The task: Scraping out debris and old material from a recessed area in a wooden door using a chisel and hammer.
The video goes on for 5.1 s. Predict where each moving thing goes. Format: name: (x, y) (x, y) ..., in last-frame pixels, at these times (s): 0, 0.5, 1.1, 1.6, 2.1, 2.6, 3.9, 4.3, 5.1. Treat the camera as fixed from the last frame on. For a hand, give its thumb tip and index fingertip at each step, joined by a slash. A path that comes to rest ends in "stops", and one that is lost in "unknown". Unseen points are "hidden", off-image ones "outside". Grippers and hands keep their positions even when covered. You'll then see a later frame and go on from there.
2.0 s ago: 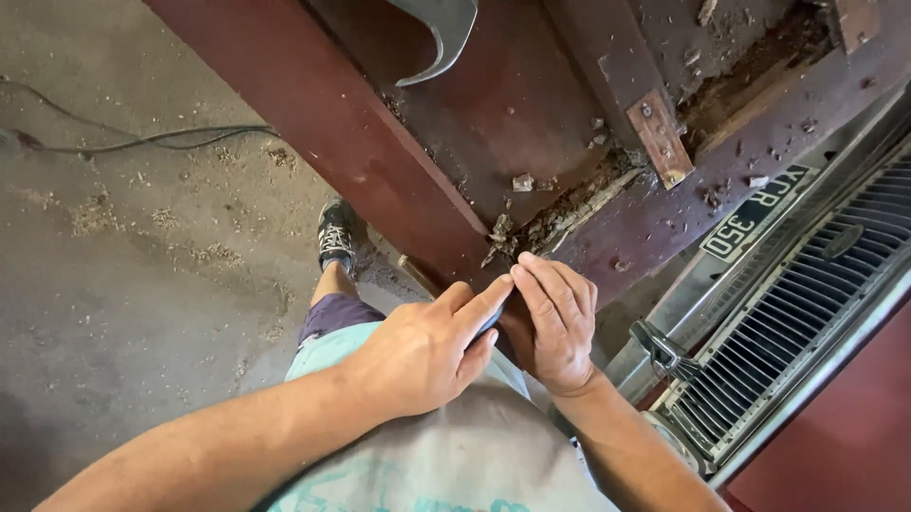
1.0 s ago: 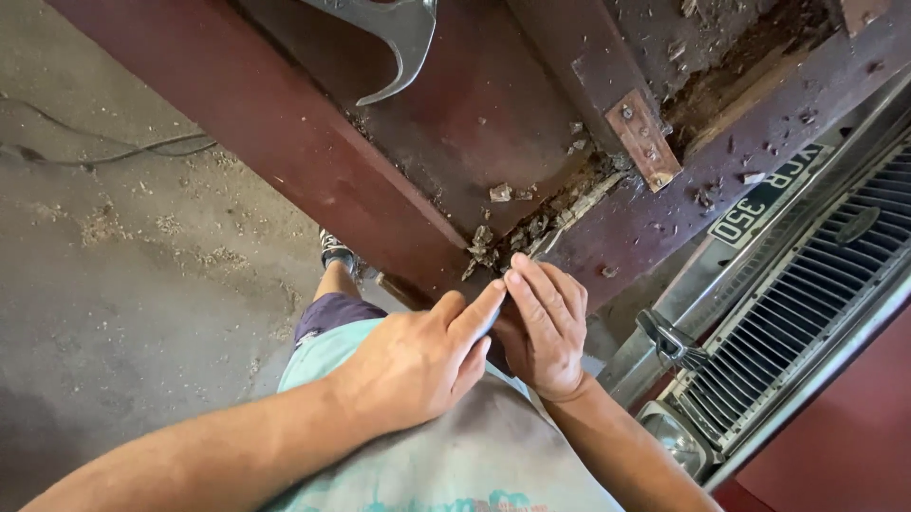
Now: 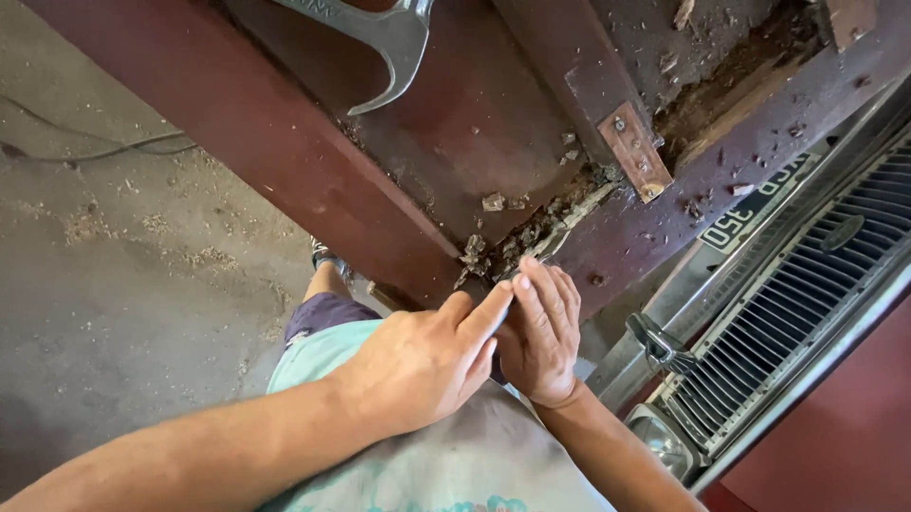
black-handled chisel: (508, 300) (527, 279) (527, 276) (530, 268) (543, 259) (530, 261) (482, 304) (493, 286) (496, 284)
left hand: (490, 343)/(509, 287) (504, 319)/(531, 257) (504, 318)/(529, 254) (512, 306)/(528, 248) (520, 292)/(546, 233) (507, 297)/(528, 243) (464, 346)/(478, 288) (474, 324)/(489, 270) (473, 326)/(494, 270)
right hand: (503, 309)/(521, 281) (519, 300)/(540, 263) (518, 302)/(541, 259) (515, 297)/(544, 253) (517, 299)/(557, 253) (511, 299)/(534, 263) (482, 323)/(494, 283) (484, 316)/(505, 271) (486, 318)/(508, 270)

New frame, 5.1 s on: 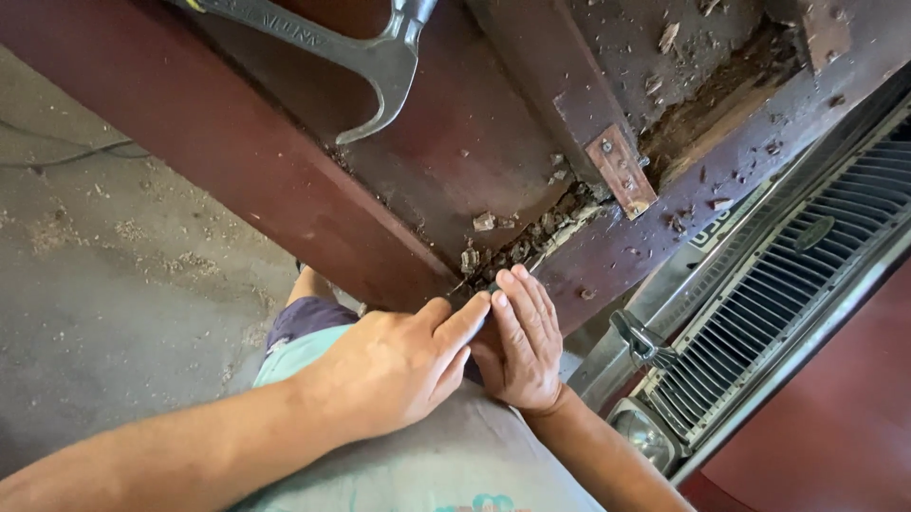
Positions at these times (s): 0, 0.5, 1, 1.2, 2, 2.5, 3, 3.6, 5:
black-handled chisel: (487, 309) (482, 317) (500, 305) (505, 296) (517, 292) (513, 298) (535, 276) (532, 282) (523, 283)
left hand: (465, 352)/(485, 296) (470, 355)/(482, 296) (486, 348)/(500, 292) (498, 337)/(505, 284) (497, 330)/(520, 268) (490, 336)/(515, 275) (511, 307)/(542, 248) (500, 316)/(532, 258) (507, 316)/(519, 267)
right hand: (477, 341)/(498, 295) (481, 340)/(496, 296) (498, 337)/(514, 289) (502, 325)/(522, 285) (506, 319)/(530, 281) (499, 328)/(523, 291) (512, 312)/(541, 275) (504, 320)/(534, 286) (496, 333)/(524, 293)

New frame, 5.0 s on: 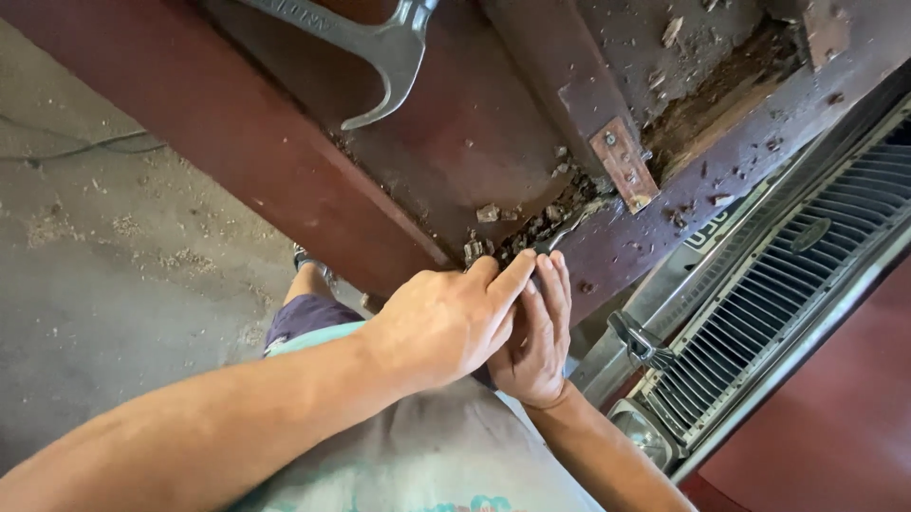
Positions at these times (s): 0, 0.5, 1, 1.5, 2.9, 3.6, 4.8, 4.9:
black-handled chisel: (530, 273) (530, 282) (473, 340) (482, 332) (475, 328) (465, 334) (440, 367) (442, 365)
left hand: (513, 306)/(526, 256) (505, 316)/(528, 263) (452, 378)/(469, 319) (466, 367)/(480, 310) (453, 357)/(471, 303) (443, 366)/(463, 312) (425, 409)/(431, 348) (427, 405)/(434, 346)
right hand: (502, 323)/(531, 282) (488, 322)/(521, 290) (461, 356)/(472, 345) (470, 363)/(485, 342) (460, 346)/(479, 334) (453, 364)/(468, 338) (441, 397)/(442, 370) (440, 398)/(444, 369)

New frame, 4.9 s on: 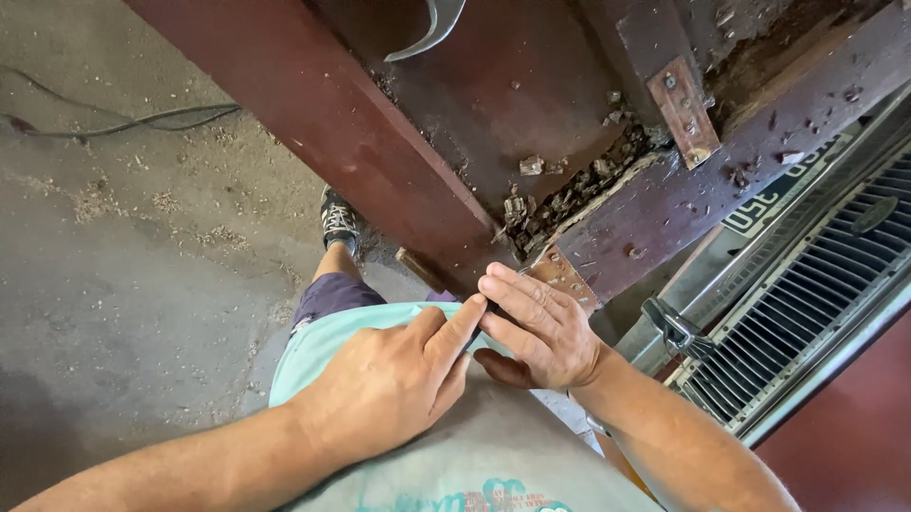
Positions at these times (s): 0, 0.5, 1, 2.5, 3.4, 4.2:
black-handled chisel: (483, 317) (510, 283) (472, 322) (484, 317) (490, 312) (394, 319)
left hand: (466, 359)/(474, 298) (489, 317)/(504, 264) (453, 362)/(464, 302) (465, 355)/(480, 294) (470, 358)/(479, 299) (365, 384)/(380, 303)
right hand: (479, 353)/(486, 318) (500, 318)/(515, 291) (478, 362)/(477, 320) (484, 359)/(484, 313) (478, 346)/(484, 318) (484, 344)/(485, 314)

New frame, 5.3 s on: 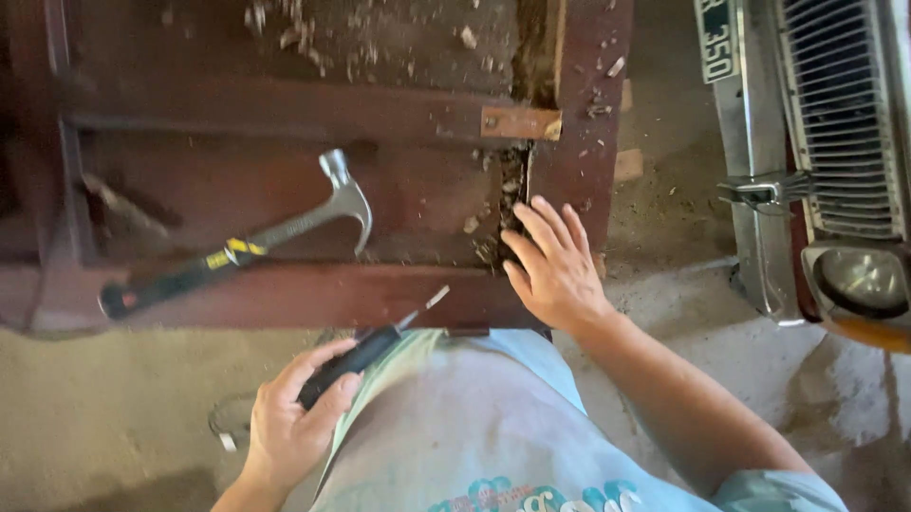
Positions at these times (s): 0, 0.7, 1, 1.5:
black-handled chisel: (370, 348) (459, 189) (538, 163) (546, 168)
left hand: (350, 380)/(350, 347) (480, 204)/(469, 174) (555, 179)/(539, 151) (567, 202)/(551, 190)
right hand: (508, 262)/(505, 234) (503, 407)/(517, 387) (514, 416)/(525, 405) (482, 423)/(485, 416)

